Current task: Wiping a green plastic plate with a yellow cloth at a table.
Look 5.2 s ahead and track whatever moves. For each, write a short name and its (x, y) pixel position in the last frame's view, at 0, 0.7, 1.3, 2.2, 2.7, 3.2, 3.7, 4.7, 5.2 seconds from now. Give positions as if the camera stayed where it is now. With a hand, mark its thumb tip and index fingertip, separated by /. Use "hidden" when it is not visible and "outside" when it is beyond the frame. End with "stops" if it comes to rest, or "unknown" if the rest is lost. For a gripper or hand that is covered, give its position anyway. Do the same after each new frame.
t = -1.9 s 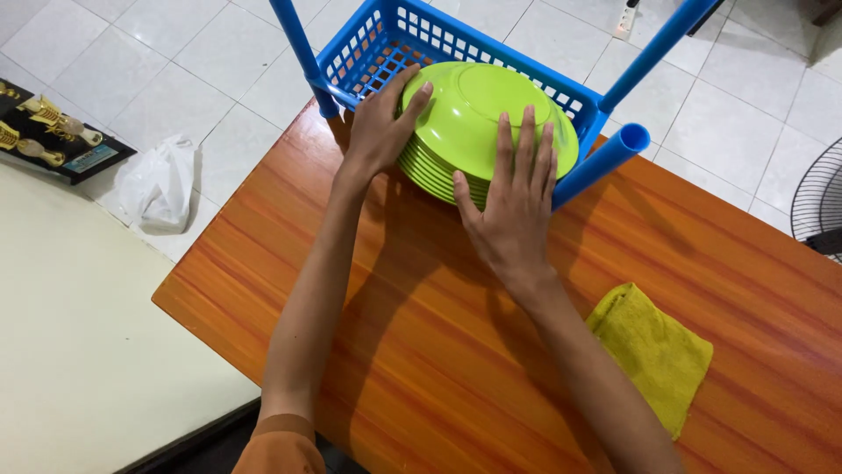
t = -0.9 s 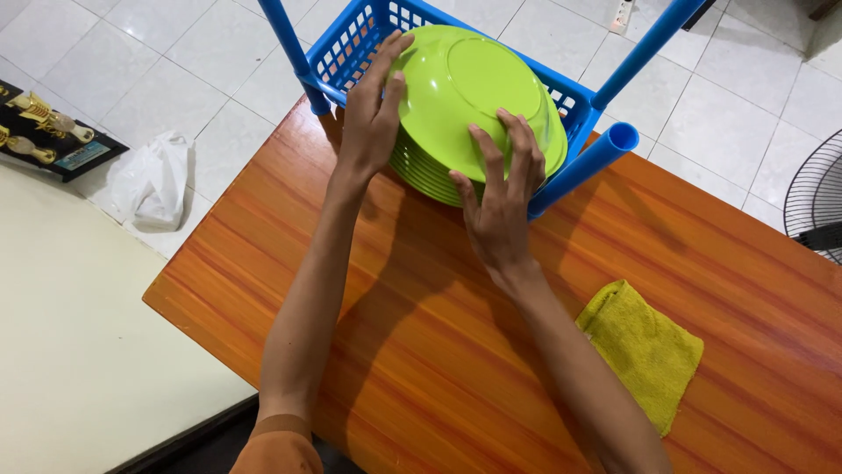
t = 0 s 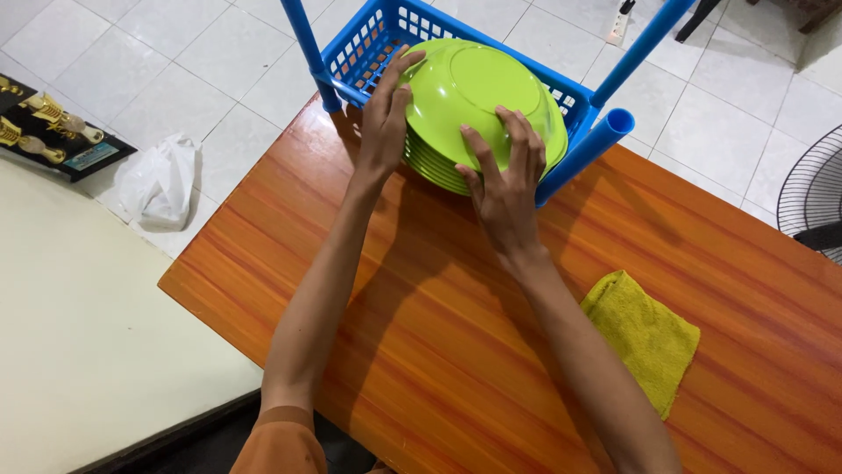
stack of green plastic plates: (479, 113) (474, 120) (472, 121) (420, 204) (448, 250) (488, 245) (524, 259) (571, 280) (777, 303)
left hand: (403, 85)/(420, 53) (378, 97)/(389, 72) (429, 122)/(428, 114) (384, 239)/(370, 207) (428, 268)/(418, 247) (462, 291)/(460, 251) (465, 236)/(460, 184) (523, 233)/(520, 226) (751, 246)/(744, 194)
right hand: (455, 164)/(465, 129) (469, 166)/(457, 126) (458, 160)/(461, 129) (447, 261)/(435, 232) (468, 287)/(479, 255) (535, 272)/(550, 243) (572, 290)/(600, 266) (607, 310)/(616, 301) (789, 354)/(805, 352)

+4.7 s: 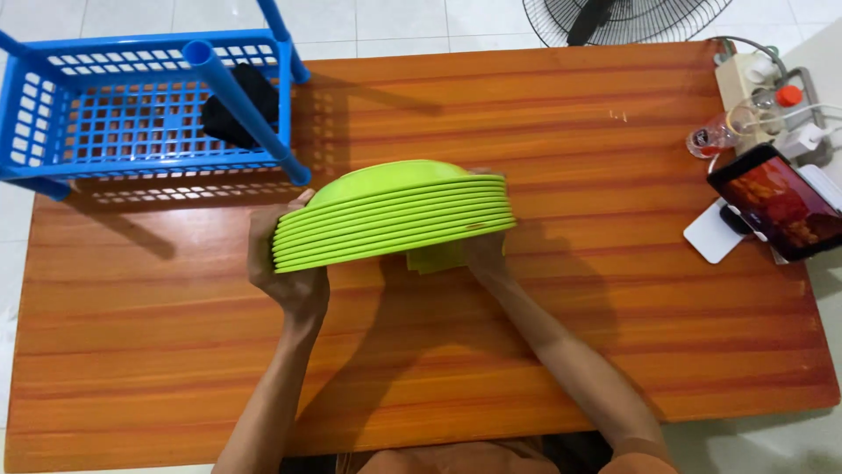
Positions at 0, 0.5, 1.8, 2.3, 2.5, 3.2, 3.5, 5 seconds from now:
stack of green plastic plates: (395, 216) (595, 101) outside outside outside outside outside (642, 121)
green plastic plate: hidden hidden (624, 61) (635, 50) (637, 52) (646, 49) (649, 47) (658, 48)
left hand: (310, 214)/(301, 210) (483, 94)/(453, 54) (564, 47)/(551, 23) (574, 45)/(557, 18) (579, 52)/(556, 14) (588, 52)/(572, 12) (587, 50)/(574, 12) (604, 38)/outside
right hand: (463, 209)/(465, 197) (580, 150)/(595, 137) (666, 122)/(694, 111) (639, 112)/(695, 112) (654, 114)/(695, 108) (683, 105)/(722, 95) (679, 105)/(717, 96) (679, 113)/(701, 100)

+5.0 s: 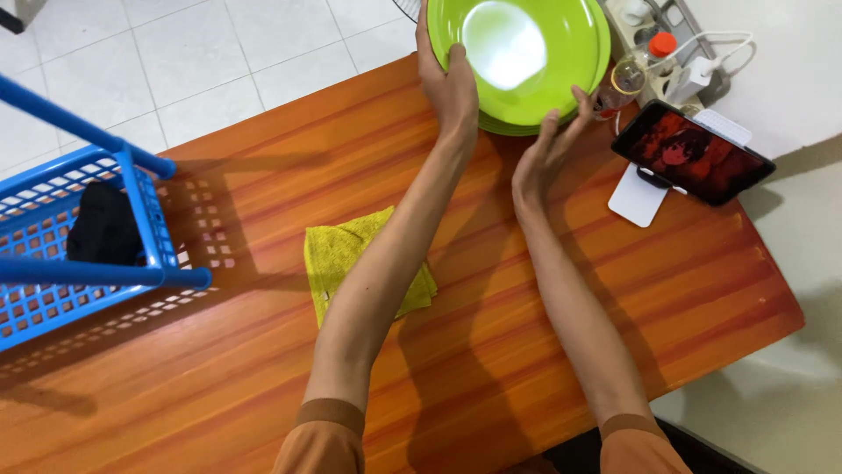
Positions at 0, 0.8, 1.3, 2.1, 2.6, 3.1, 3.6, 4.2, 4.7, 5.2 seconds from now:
green plastic plate: (514, 46) (315, 247) (343, 316) (358, 326) (375, 302) (382, 300) (385, 310) (384, 308) (381, 314) (382, 320)
yellow cloth: (364, 267) (364, 267) (471, 318) (427, 330) (337, 418) (302, 395) (331, 332) (333, 328) (341, 335) (349, 336)
left hand: (455, 50)/outside (199, 270)/(139, 188) (263, 333)/(245, 274) (285, 323)/(277, 274) (288, 276)/(301, 256) (296, 275)/(294, 256) (303, 281)/(291, 248) (301, 280)/(294, 243) (298, 284)/(292, 247) (294, 287)/(293, 252)
right hand: (557, 111)/(578, 87) (475, 219)/(499, 180) (489, 286)/(498, 249) (473, 316)/(499, 262) (351, 435)/(322, 376) (331, 401)/(324, 347) (340, 363)/(318, 313) (342, 358)/(315, 310) (341, 355)/(321, 316) (354, 356)/(327, 311)

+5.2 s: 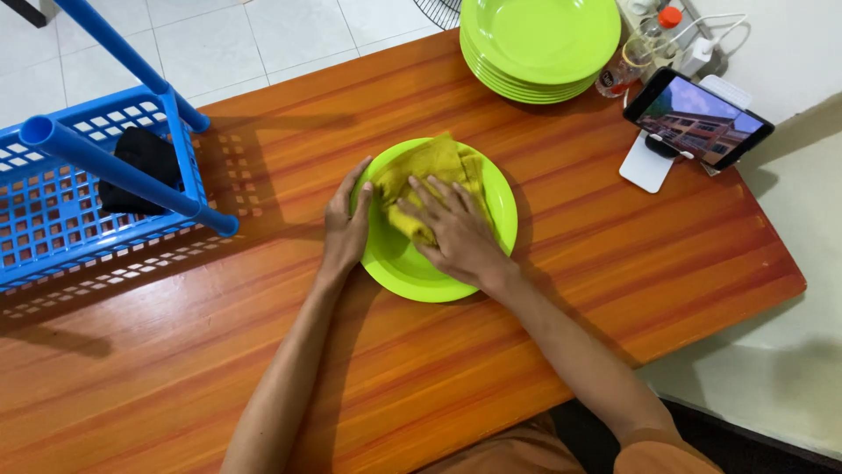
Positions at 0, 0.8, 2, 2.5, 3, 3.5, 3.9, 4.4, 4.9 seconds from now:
right hand: (414, 244)/(398, 199) (412, 252)/(393, 220) (418, 240)/(416, 204) (417, 255)/(400, 218) (419, 250)/(404, 219) (412, 258)/(390, 222) (423, 231)/(427, 204) (416, 243)/(409, 204) (414, 263)/(403, 210)

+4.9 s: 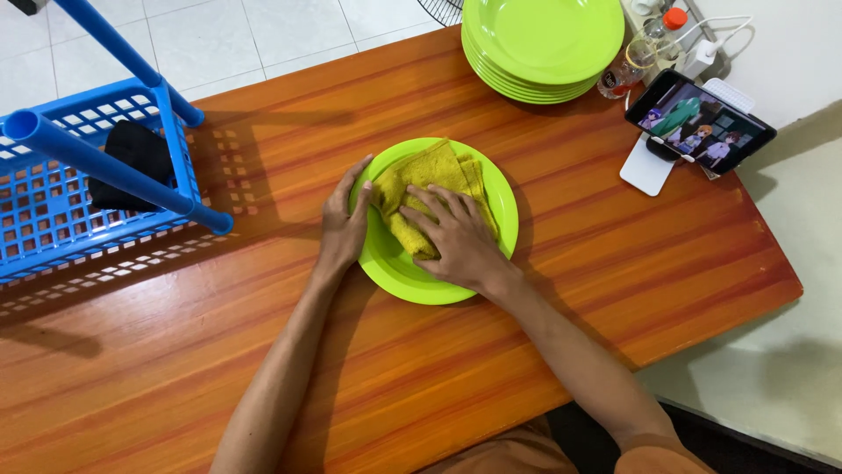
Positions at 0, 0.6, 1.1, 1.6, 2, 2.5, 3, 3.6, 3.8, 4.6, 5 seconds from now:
yellow cloth: (432, 192) (440, 190) (430, 195) (429, 195) (429, 194) (432, 196) (431, 196) (425, 201) (438, 249) (480, 246) (434, 259)
left hand: (368, 181)/(367, 157) (369, 182)/(369, 157) (369, 182)/(368, 158) (369, 183)/(368, 158) (369, 181)/(369, 156) (370, 182)/(371, 157) (371, 181)/(368, 156) (371, 184)/(370, 159) (361, 181)/(365, 162) (427, 168)/(417, 146) (422, 167)/(412, 153)
right hand: (413, 263)/(403, 210) (416, 248)/(420, 200) (423, 232)/(415, 233) (415, 235)/(410, 232) (416, 236)/(418, 233) (420, 246)/(416, 233) (416, 246)/(414, 234) (399, 286)/(383, 223) (418, 324)/(401, 254) (459, 308)/(444, 255) (416, 305)/(398, 251)

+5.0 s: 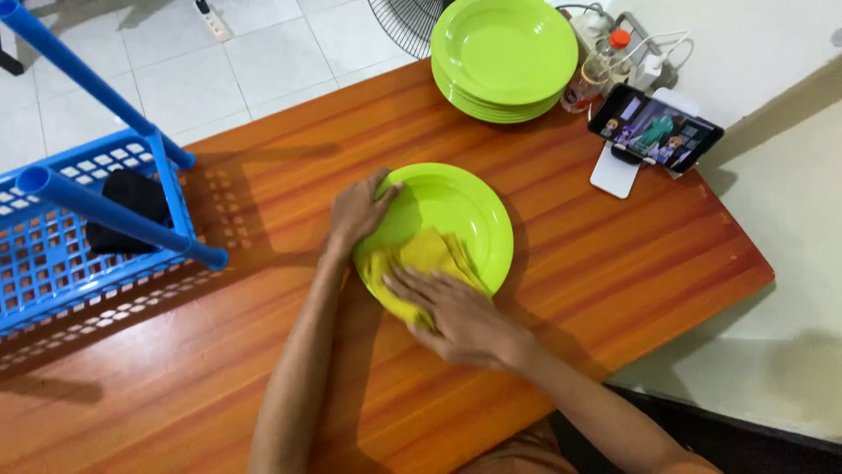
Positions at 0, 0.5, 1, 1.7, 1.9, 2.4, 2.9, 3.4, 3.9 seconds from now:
yellow cloth: (421, 273) (430, 215) (456, 199) (431, 216) (439, 284) (424, 237) (440, 197) (472, 190) (482, 213)
left hand: (402, 187)/(391, 174) (396, 172)/(389, 168) stops
right hand: (407, 319)/(386, 269) (407, 266)/(390, 228) (431, 251)/(412, 204) (409, 271)/(390, 223) (430, 344)/(405, 279) (405, 292)/(384, 249) (416, 258)/(405, 219) (452, 243)/(438, 198) (468, 262)/(448, 225)

